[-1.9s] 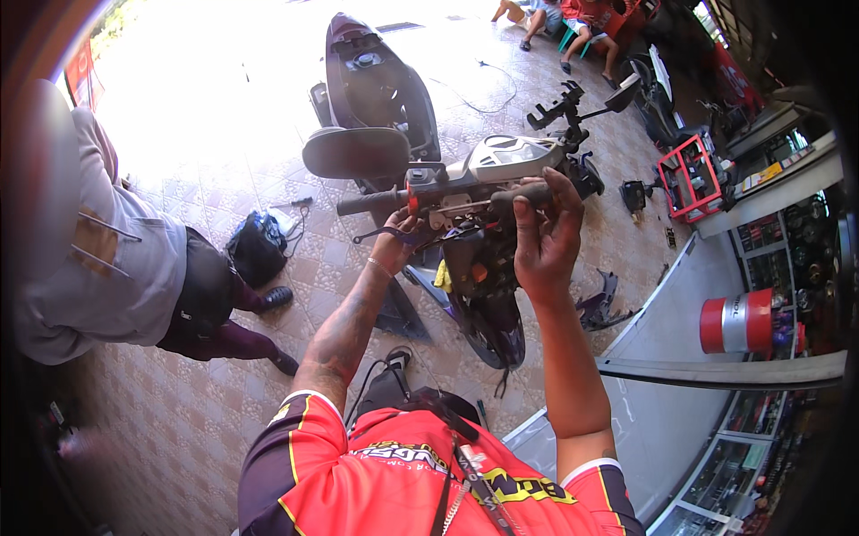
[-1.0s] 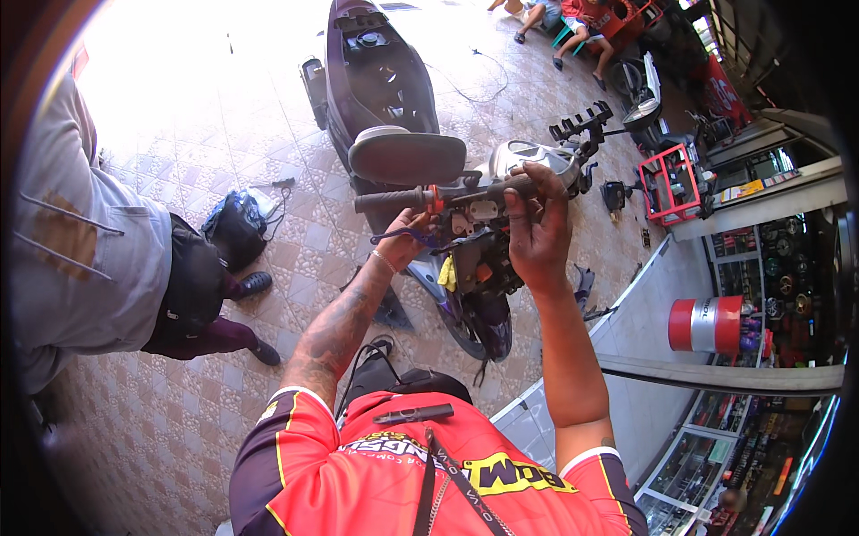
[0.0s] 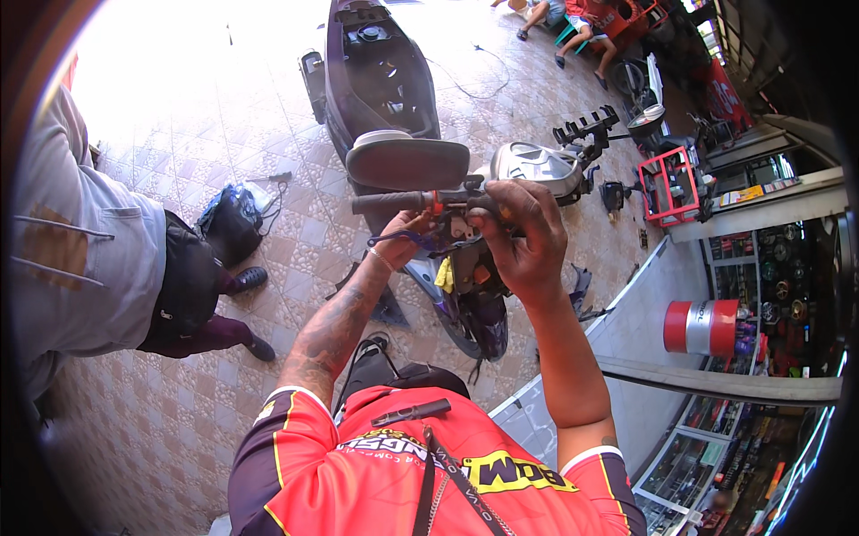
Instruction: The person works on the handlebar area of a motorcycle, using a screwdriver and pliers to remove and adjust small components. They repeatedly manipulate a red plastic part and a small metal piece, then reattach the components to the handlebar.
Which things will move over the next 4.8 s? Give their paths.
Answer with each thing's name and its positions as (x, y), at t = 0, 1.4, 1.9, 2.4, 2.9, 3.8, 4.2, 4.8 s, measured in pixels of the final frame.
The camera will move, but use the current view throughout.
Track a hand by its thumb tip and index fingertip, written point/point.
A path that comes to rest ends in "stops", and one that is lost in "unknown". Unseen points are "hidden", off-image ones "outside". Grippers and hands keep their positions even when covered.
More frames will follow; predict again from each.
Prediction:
screwdriver with black and yellow handle: (486, 204) (494, 192) (542, 192) (446, 222) (449, 219) (446, 218) (446, 220) (453, 219)
right hand: (474, 218)/(488, 187) (510, 193)/(507, 171) (559, 202)/(572, 164) (429, 217)/(451, 221) (434, 211)/(449, 218) stops

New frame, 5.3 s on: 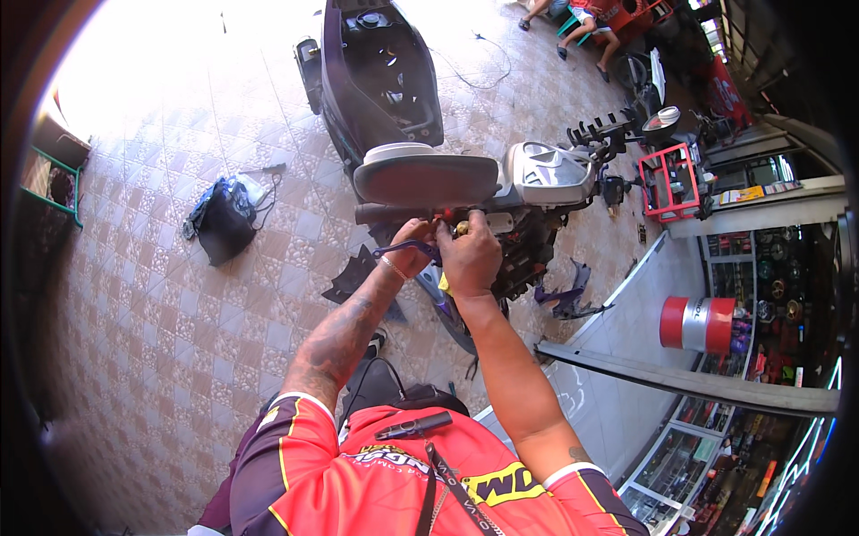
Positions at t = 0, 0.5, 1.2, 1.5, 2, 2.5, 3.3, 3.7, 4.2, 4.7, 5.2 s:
left hand: (414, 220)/(436, 215) (425, 220)/(442, 217) (439, 227)/(450, 224) (439, 224)/(452, 220) (437, 212)/(447, 213) (441, 211)/(440, 203) (431, 199)/(435, 195) (437, 219)/(438, 203) (431, 212)/(436, 201) (401, 202)/(413, 202) (371, 214)/(384, 214)

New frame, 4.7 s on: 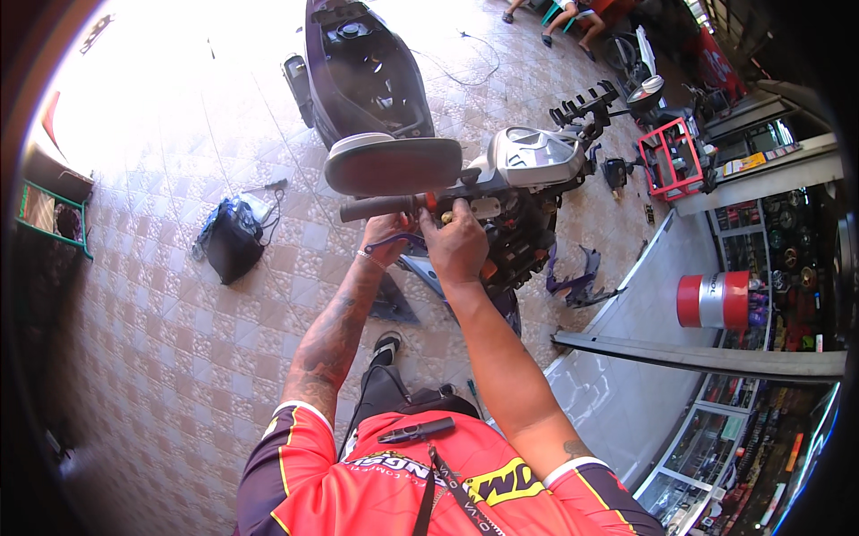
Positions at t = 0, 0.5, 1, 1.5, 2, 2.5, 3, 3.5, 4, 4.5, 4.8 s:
screwdriver with black and yellow handle: (447, 217) (449, 218) (438, 301) (498, 384) (616, 453) (609, 461) (567, 474) (530, 475) (532, 463) (544, 475) (534, 470)
red clamp half with black channel: hidden hidden (355, 262) (464, 370) (594, 445) (593, 458) (546, 465) (503, 463) (502, 456) (516, 477) (500, 475)
left hand: (395, 202)/(407, 201) (366, 216)/(379, 215) (343, 254)/(356, 252) (444, 341)/(463, 338) (572, 448)/(580, 429) (565, 475)/(575, 452) (520, 484)/(532, 454) (483, 482)/(496, 452) (488, 479)/(498, 451) (505, 491)/(516, 460) (498, 490)/(506, 460)
right hand: (425, 212)/(446, 209) (423, 215)/(448, 214) (417, 305)/(429, 281) (467, 405)/(477, 352) (575, 459)/(614, 447) (561, 469)/(607, 447) (521, 481)/(560, 453) (489, 473)/(513, 455) (501, 471)/(501, 440) (536, 493)/(497, 463) (518, 483)/(485, 466)

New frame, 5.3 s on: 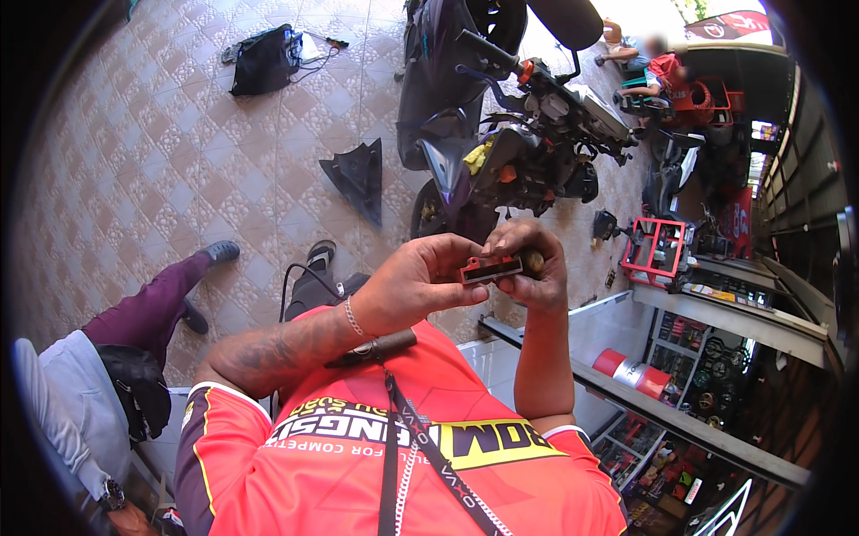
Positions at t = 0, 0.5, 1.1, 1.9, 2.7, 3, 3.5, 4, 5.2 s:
screwdriver with black and yellow handle: (532, 261) (521, 248) (528, 272) (530, 268) (529, 245) (520, 218) (505, 214) (546, 123) hidden
red clamp half with black channel: (491, 269) (480, 262) (476, 278) (475, 264) (477, 252) (482, 226) (455, 211) (429, 190) (385, 204)
left hand: (479, 296)/(487, 259) (469, 296)/(477, 250) (468, 312)/(480, 260) (467, 302)/(484, 241) (465, 293)/(479, 234) (465, 262)/(472, 223) (453, 231)/(457, 207) (435, 202)/(435, 196) (390, 214)/(393, 209)
right hand: (501, 291)/(502, 251) (498, 279)/(490, 243) (494, 287)/(481, 255) (498, 268)/(476, 235) (499, 255)/(494, 224) (504, 227)/(499, 198) (475, 214)/(474, 194) (517, 110)/(523, 118) (516, 73)/(527, 87)

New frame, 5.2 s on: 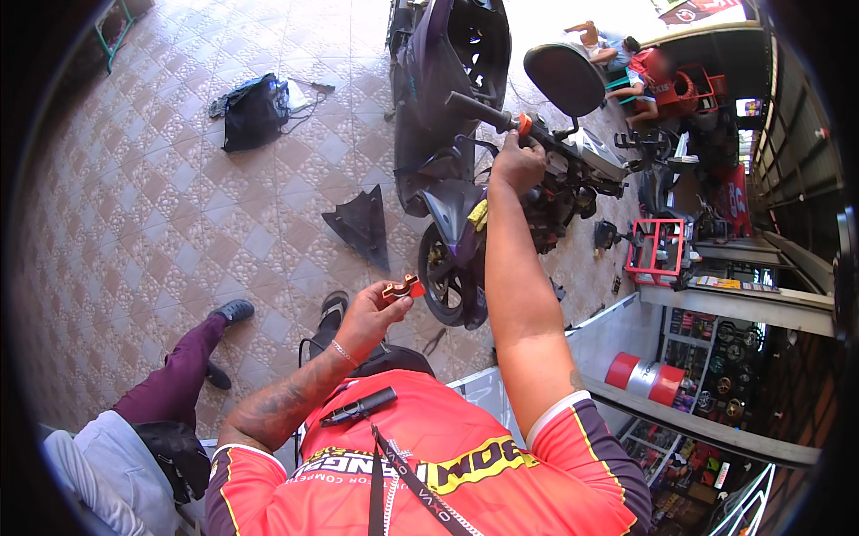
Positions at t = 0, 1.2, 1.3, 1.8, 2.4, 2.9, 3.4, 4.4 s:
screwdriver with black and yellow handle: hidden (594, 346) (603, 335) (574, 357) (576, 417) (587, 438) (604, 449) (594, 418)
red clamp half with black channel: (403, 288) (441, 301) (444, 303) (471, 343) (521, 407) (541, 427) (564, 442) (548, 426)
orange-red curved clamp half: (523, 125) (633, 276) (624, 275) (550, 335) (567, 415) (588, 439) (608, 454) (588, 416)
left hand: (409, 299)/(410, 291) (445, 316)/(446, 303) (449, 318)/(449, 303) (474, 361)/(478, 335) (518, 417)/(528, 400) (540, 435)/(547, 419) (562, 450)/(572, 436) (551, 436)/(556, 418)
right hand: (513, 130)/(524, 141) (642, 291)/(611, 269) (621, 298)/(606, 271) (538, 344)/(552, 321) (552, 414)/(565, 388) (568, 437)/(581, 414) (588, 448)/(603, 427) (579, 413)/(587, 391)

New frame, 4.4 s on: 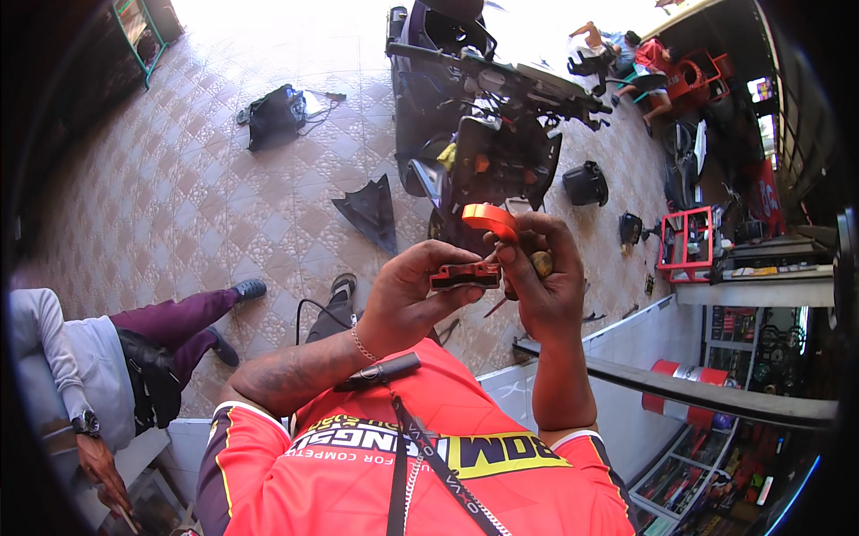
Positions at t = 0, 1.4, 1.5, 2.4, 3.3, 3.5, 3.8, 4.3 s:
screwdriver with black and yellow handle: (534, 268) (281, 206) (284, 206) (282, 225) (327, 153) (326, 153) (305, 155) (278, 140)
red clamp half with black channel: (464, 276) (249, 212) (252, 213) (260, 220) (248, 216) stops
left hand: (473, 295)/(473, 263) (245, 211)/(238, 206) (246, 213)/(239, 207) (255, 223)/(247, 216) stops
right hand: (502, 251)/(509, 222) (270, 220)/(264, 203) (271, 222)/(265, 206) (269, 236)/(265, 227) (341, 96)/(338, 105) (333, 116)/(345, 109) (313, 136)/(312, 136) (273, 154)/(274, 126)

